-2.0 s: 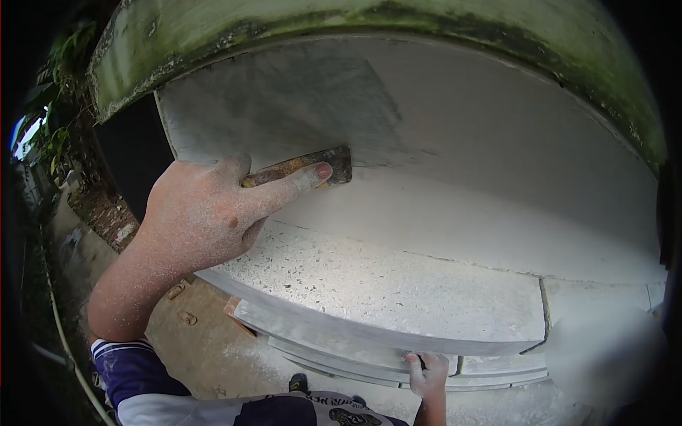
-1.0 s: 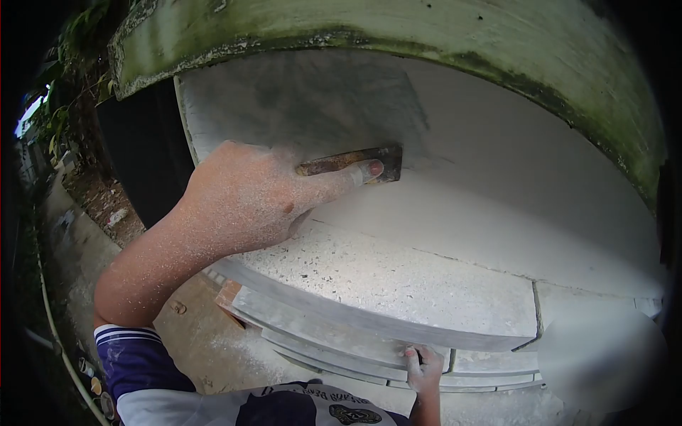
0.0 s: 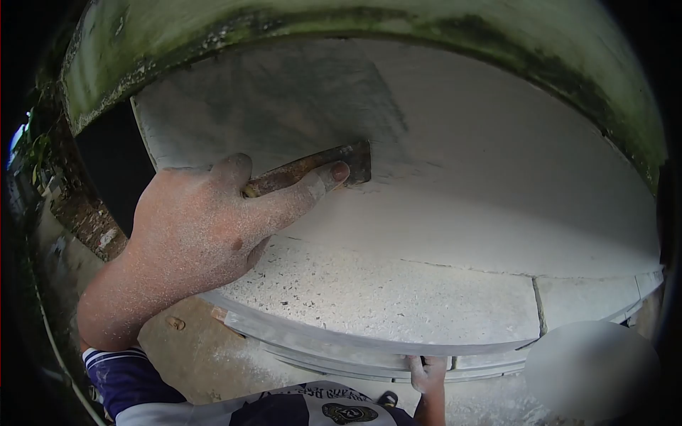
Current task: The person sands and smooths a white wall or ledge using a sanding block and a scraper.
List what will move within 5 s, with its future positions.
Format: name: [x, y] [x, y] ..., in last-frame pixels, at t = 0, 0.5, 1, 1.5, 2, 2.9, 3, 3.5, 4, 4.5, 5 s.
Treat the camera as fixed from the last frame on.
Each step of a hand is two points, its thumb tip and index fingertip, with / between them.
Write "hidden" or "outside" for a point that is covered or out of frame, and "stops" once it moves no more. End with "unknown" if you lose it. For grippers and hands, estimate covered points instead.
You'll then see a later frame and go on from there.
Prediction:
rusty metal scraper: [313, 167] [325, 173] [377, 171] [340, 174] [325, 178] [281, 174] [329, 179] [329, 177] [284, 184] [293, 182] [238, 166]
left hand: [257, 211]/[317, 177] [266, 219]/[334, 183] [298, 216]/[369, 189] [274, 218]/[344, 192] [261, 230]/[333, 191] [236, 227]/[298, 183] [261, 229]/[330, 192] [267, 224]/[332, 188] [234, 230]/[282, 197] [238, 230]/[293, 195] [209, 206]/[246, 169]

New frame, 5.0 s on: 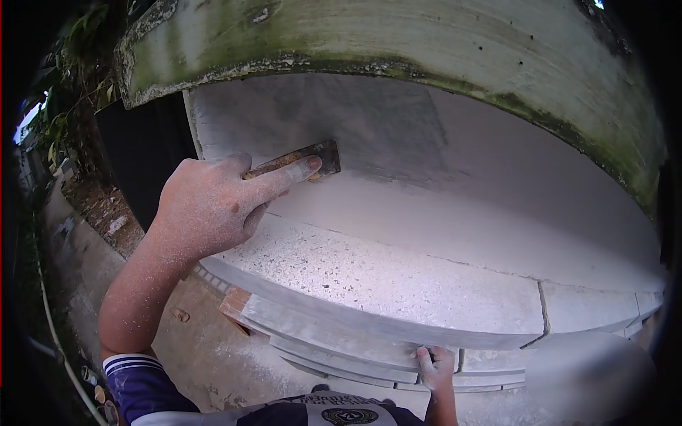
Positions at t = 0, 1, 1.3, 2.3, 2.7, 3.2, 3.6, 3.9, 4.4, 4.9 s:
rusty metal scraper: [296, 161] [373, 179] [360, 176] [426, 197] [380, 188] [353, 173] [367, 177] [362, 173] [386, 173] [413, 178]
left hand: [263, 194]/[305, 164] [315, 215]/[381, 183] [310, 218]/[372, 188] [358, 233]/[424, 206] [325, 226]/[377, 199] [313, 217]/[362, 187] [329, 220]/[384, 187] [313, 216]/[369, 183] [333, 213]/[391, 180] [360, 217]/[413, 187]

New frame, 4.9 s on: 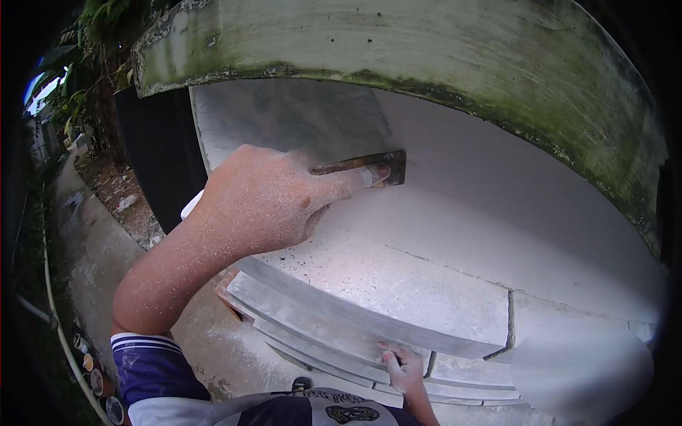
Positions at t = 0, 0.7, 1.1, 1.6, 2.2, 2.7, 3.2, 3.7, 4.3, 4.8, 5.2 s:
rusty metal scraper: [362, 166] [363, 154] [360, 158] [360, 163] [407, 192] [352, 214] [298, 333] [315, 327] [329, 328] [342, 337] [365, 345]
white rolled sandpaper: [390, 350] [390, 352] [389, 352] [389, 352] [389, 353] [387, 355] [349, 351] [311, 342] [310, 335] [327, 344] [324, 349]
left hand: [312, 197]/[361, 174] [319, 188]/[356, 163] [320, 192]/[362, 168] [314, 197]/[366, 171] [349, 221]/[398, 204] [314, 253]/[353, 222] [296, 355]/[302, 326] [318, 365]/[316, 309] [311, 348]/[326, 315] [325, 359]/[335, 326] [329, 355]/[333, 340]
right hand: [384, 351]/[381, 346] [385, 354]/[381, 350] [385, 354]/[381, 352] [384, 355]/[381, 352] [384, 354]/[381, 348] [382, 357]/[379, 352] [344, 355]/[339, 347] [308, 344]/[322, 332] [327, 336]/[337, 330] [331, 346]/[343, 329] [352, 351]/[364, 337]

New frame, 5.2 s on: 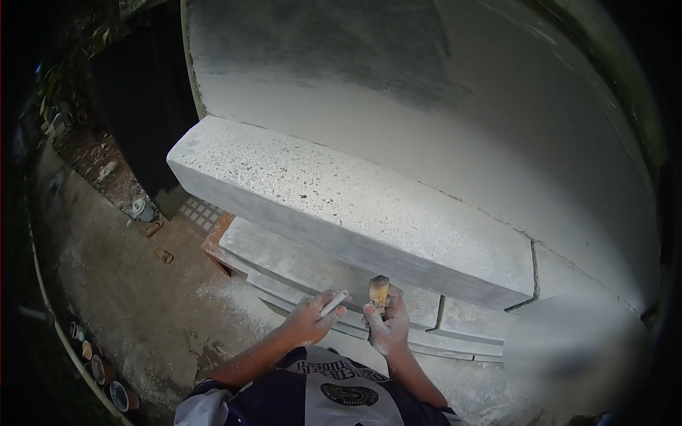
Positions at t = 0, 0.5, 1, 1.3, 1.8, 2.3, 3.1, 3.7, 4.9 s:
rusty metal scraper: [378, 296] [370, 292] [321, 266] [322, 266] [268, 253] [258, 247] [260, 242] stops
white rolled sandpaper: [334, 304] [352, 306] [332, 274] [338, 276] [345, 315] [433, 304] [401, 26] [381, 109] [432, 52]
left hand: [340, 310]/[342, 292] [349, 307]/[356, 298] [325, 275]/[336, 270] [322, 284]/[330, 273] [268, 257]/[276, 248] [257, 242]/[267, 237] [258, 238]/[273, 246] [255, 236]/[269, 246] [257, 239]/[266, 248]
right hand: [366, 304]/[376, 288] [360, 302]/[368, 283] [325, 291]/[341, 271] [327, 283]/[326, 277] [339, 312]/[338, 304] [417, 294]/[438, 277] [429, 47]/[421, 26] [424, 136]/[401, 99] [469, 93]/[447, 64]

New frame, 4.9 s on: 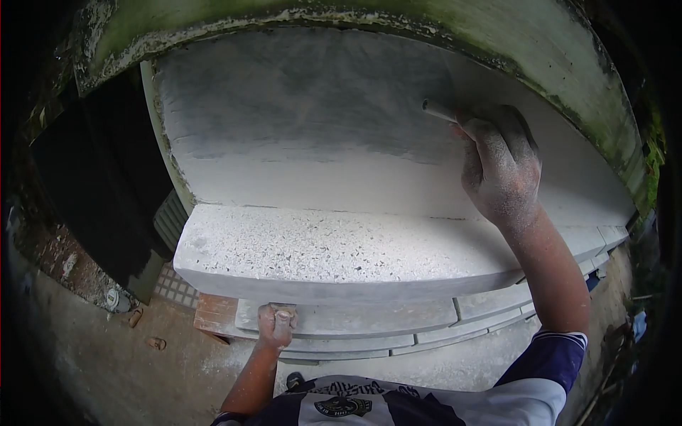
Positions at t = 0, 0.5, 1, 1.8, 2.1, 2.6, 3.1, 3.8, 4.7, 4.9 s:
white rolled sandpaper: [440, 112] [439, 102] [417, 95] [420, 63] [385, 132] [375, 125] [342, 81] [262, 166] [269, 137] [334, 98]
right hand: [472, 143]/[460, 126] [467, 127]/[461, 115] [445, 132]/[437, 118] [442, 98]/[436, 75] [424, 151]/[409, 131] [421, 145]/[403, 127] [384, 99]/[369, 87] [309, 182]/[288, 168] [311, 146]/[298, 140] [365, 111]/[354, 99]

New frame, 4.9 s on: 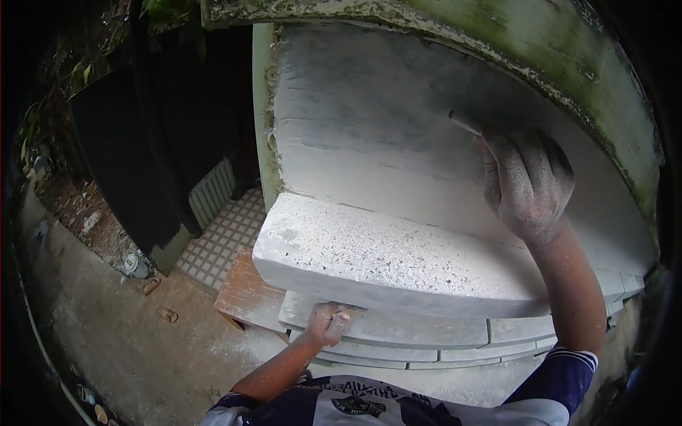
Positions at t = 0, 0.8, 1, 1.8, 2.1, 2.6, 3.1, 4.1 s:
white rolled sandpaper: [466, 124] [521, 170] [530, 161] [541, 136] [521, 129] [524, 122] [484, 165] [479, 191]
right hand: [489, 143]/[485, 131] [539, 189]/[535, 172] [547, 180]/[546, 166] [546, 160]/[550, 156] [540, 167]/[539, 146] [536, 154]/[537, 143] [508, 189]/[505, 176] [504, 208]/[502, 200]

